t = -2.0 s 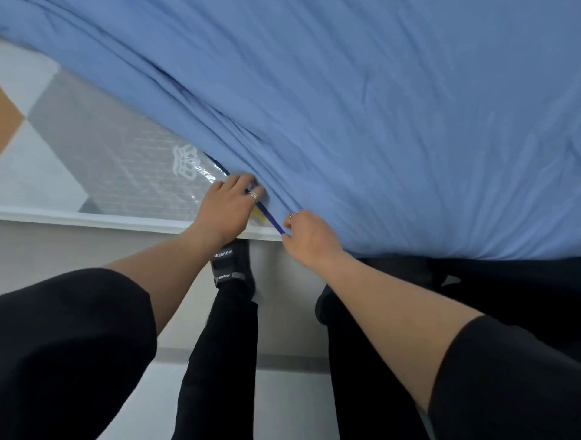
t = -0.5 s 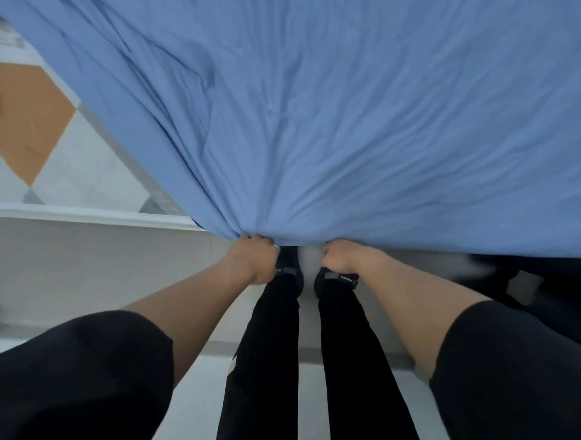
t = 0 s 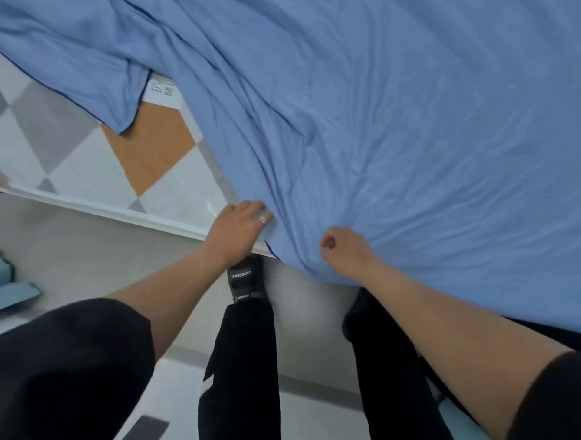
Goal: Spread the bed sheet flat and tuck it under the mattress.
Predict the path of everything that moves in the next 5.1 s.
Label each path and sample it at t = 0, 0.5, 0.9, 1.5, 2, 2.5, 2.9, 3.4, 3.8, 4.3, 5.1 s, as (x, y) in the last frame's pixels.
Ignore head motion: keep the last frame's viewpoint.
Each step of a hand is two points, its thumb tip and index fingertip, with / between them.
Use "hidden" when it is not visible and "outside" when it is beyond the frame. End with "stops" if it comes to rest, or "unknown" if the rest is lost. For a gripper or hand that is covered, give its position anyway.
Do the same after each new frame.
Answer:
light blue bed sheet: (381, 127) (315, 141) (289, 141) (284, 138) (258, 119) (236, 128) (195, 100) (160, 81) (170, 86) (167, 100) (161, 97)
left hand: (242, 231)/(263, 216) (229, 210)/(241, 210) (222, 256)/(224, 248) (192, 194)/(193, 193) (186, 201)/(189, 208) (172, 265)/(164, 242) (94, 226)/(98, 212) (115, 169)/(119, 167) (115, 165)/(101, 165) (76, 170)/(102, 168) (61, 235)/(64, 237)
right hand: (326, 251)/(321, 252) (269, 240)/(276, 229) (252, 268)/(252, 268) (261, 240)/(258, 248) (233, 227)/(244, 216) (234, 231)/(249, 213) (205, 223)/(209, 226) (108, 179)/(116, 168) (134, 170)/(140, 176) (132, 181)/(143, 177) (132, 200)/(140, 170)

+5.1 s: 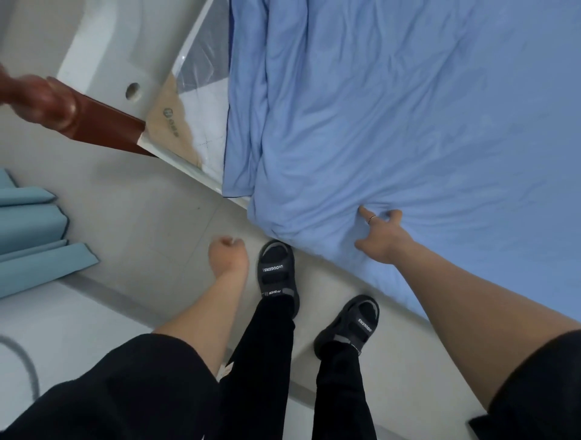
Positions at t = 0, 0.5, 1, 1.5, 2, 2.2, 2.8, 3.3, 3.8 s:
light blue bed sheet: (418, 136) (402, 95) (367, 110) (348, 110) (329, 109) (340, 107) (362, 109) (447, 149) (447, 149)
left hand: (237, 242)/(232, 242) (180, 151)/(177, 144) (185, 187)/(173, 193) (191, 168)/(194, 172) (127, 190)/(139, 195) (188, 175)/(199, 187) (276, 217)/(270, 224) (303, 247)/(305, 242) (510, 353)/(511, 361)
right hand: (360, 242)/(363, 206) (359, 229)/(364, 206) (346, 220)/(351, 222) (261, 192)/(264, 175) (270, 200)/(274, 174) (271, 203)/(275, 174) (304, 213)/(294, 198) (441, 287)/(438, 273) outside

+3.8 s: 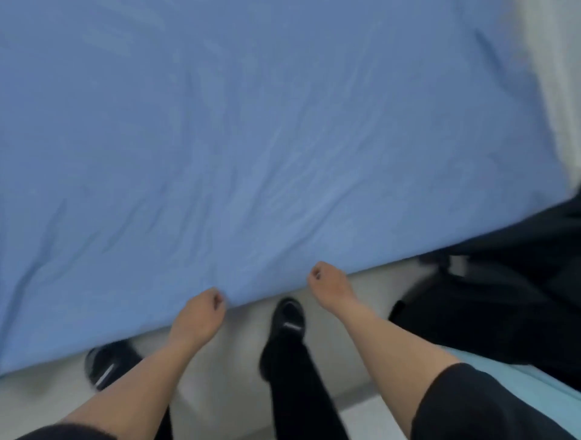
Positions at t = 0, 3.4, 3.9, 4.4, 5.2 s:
light blue bed sheet: (263, 154) hidden (477, 105) (453, 92) (379, 143)

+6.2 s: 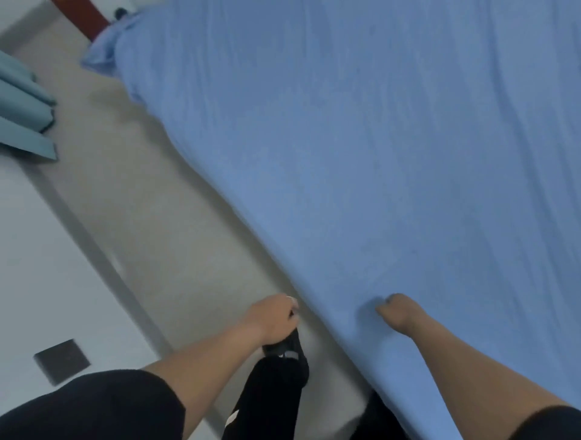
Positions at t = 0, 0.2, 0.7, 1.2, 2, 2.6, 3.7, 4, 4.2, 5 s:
light blue bed sheet: (390, 163) (390, 163) (390, 163) (390, 163) (281, 67) (274, 63) (269, 82) (262, 78) (266, 78) (270, 88)
left hand: (293, 316)/(296, 313) (222, 270)/(227, 267) (146, 187)/(151, 187) (111, 82)/(117, 82) (86, 52)/(89, 49) (81, 55)/(98, 61) (78, 49)/(72, 46) (53, 37)/(52, 35) (77, 42)/(88, 50) (99, 73)/(106, 73)
right hand: (382, 307)/(387, 315) (313, 257)/(318, 263) (189, 144)/(194, 144) (152, 57)/(160, 53) (125, 23)/(130, 23) (125, 30)/(129, 24) (105, 27)/(110, 24) (113, 14)/(117, 15) (121, 19)/(131, 16) (136, 12)/(153, 14)

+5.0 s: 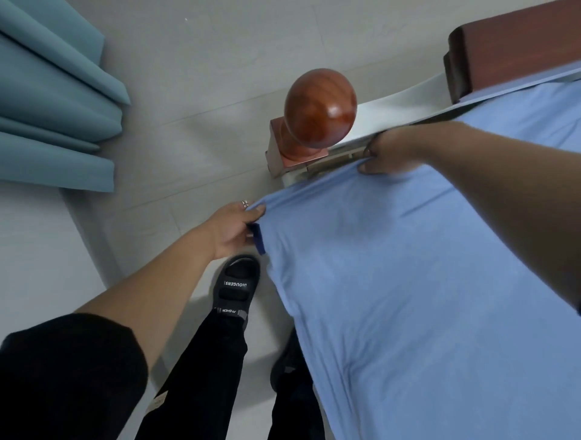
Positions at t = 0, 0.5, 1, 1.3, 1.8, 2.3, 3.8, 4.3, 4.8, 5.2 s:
light blue bed sheet: (436, 272) (462, 226) (578, 250) (578, 250) (578, 250) (578, 250) (578, 250) outside outside outside
left hand: (265, 210)/(273, 211) (228, 189)/(238, 187) (372, 237)/(378, 244) outside/(575, 167) outside outside outside outside outside outside
right hand: (361, 168)/(372, 164) (364, 162)/(374, 142) (425, 194)/(420, 194) (480, 211)/(477, 209) (502, 191)/(493, 190) (468, 136)/(452, 135) (577, 164)/(578, 159) (560, 102)/(540, 99) outside outside

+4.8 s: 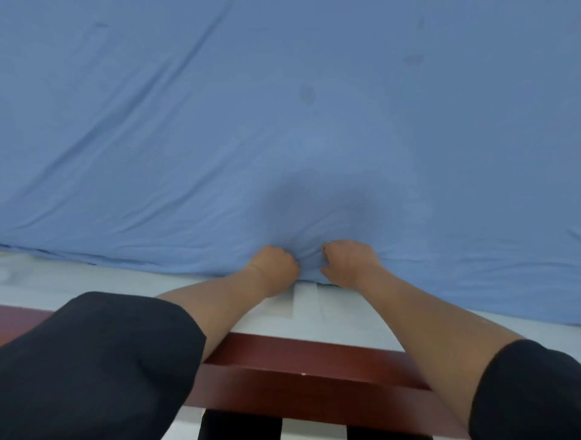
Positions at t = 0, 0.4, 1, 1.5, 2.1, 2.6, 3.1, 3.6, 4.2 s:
light blue bed sheet: (300, 141) (273, 139) (229, 137) (166, 93) outside outside outside outside outside
left hand: (281, 268)/(283, 269) (276, 282)/(284, 275) (185, 277)/(188, 282) (78, 228)/(84, 226) outside outside outside outside outside
right hand: (327, 263)/(328, 261) (312, 285)/(320, 281) (273, 259)/(270, 268) (142, 177)/(141, 183) (46, 244)/(45, 255) outside outside outside outside

